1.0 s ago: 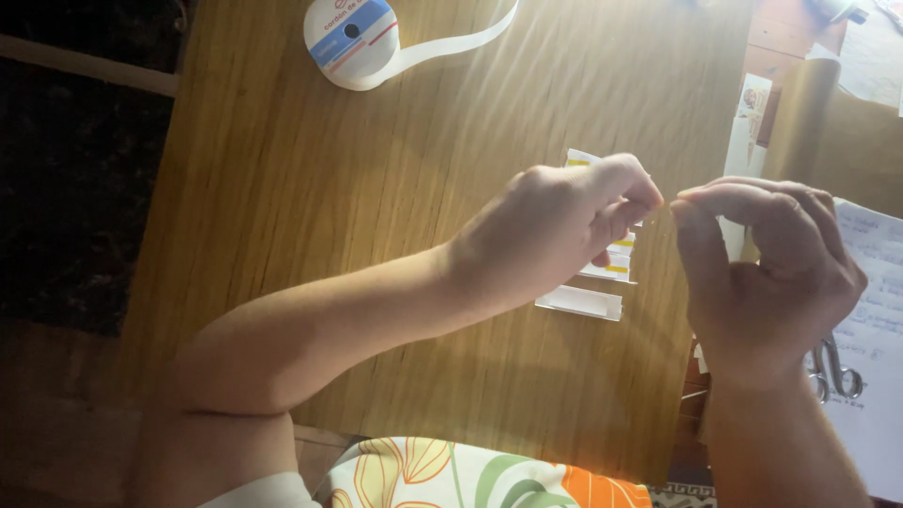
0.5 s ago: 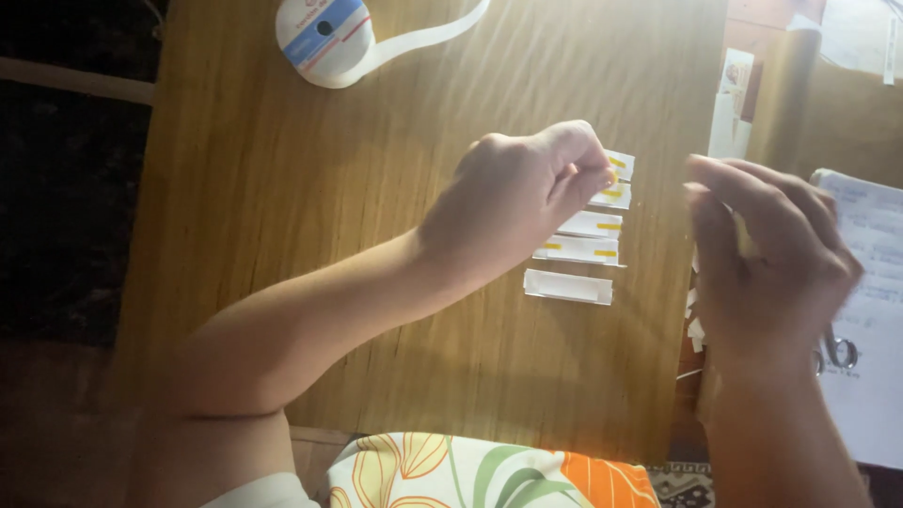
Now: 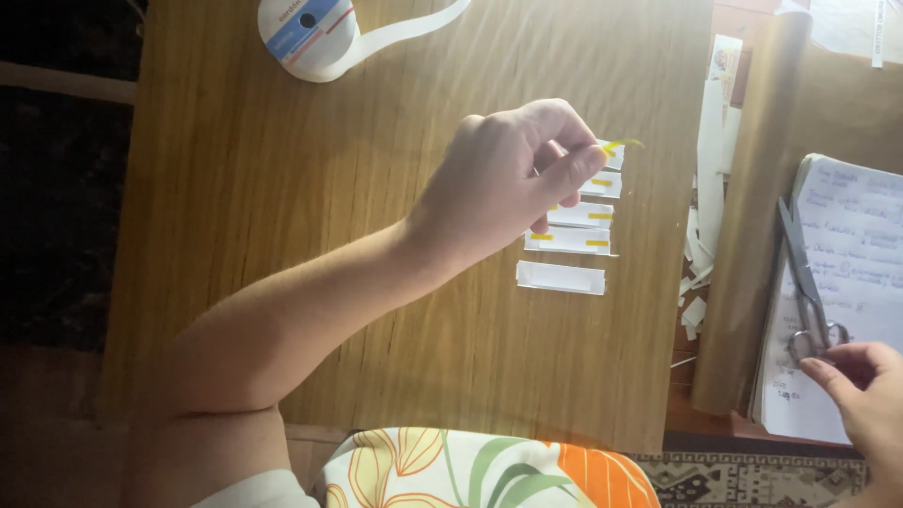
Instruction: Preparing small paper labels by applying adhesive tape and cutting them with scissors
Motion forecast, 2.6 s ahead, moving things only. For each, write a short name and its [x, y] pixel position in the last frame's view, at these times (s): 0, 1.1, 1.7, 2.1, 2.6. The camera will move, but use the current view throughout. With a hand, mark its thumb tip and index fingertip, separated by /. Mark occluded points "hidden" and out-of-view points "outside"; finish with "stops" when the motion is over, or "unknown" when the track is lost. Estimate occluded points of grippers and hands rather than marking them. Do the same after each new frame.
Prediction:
metal scissors: [804, 286] [804, 277] [694, 251] [620, 169] [616, 166]
thin yellow adhesive tape strip: [621, 144] [592, 59] [614, 91] [610, 127] hidden
left hand: [600, 153]/[587, 172] [572, 103]/[581, 106] [587, 123]/[591, 135] [592, 139]/[596, 146] [580, 137]/[588, 151]
right hand: [807, 361]/[826, 356] [820, 338]/[828, 330] [703, 308]/[727, 239] [628, 274]/[681, 226] [626, 260]/[683, 232]

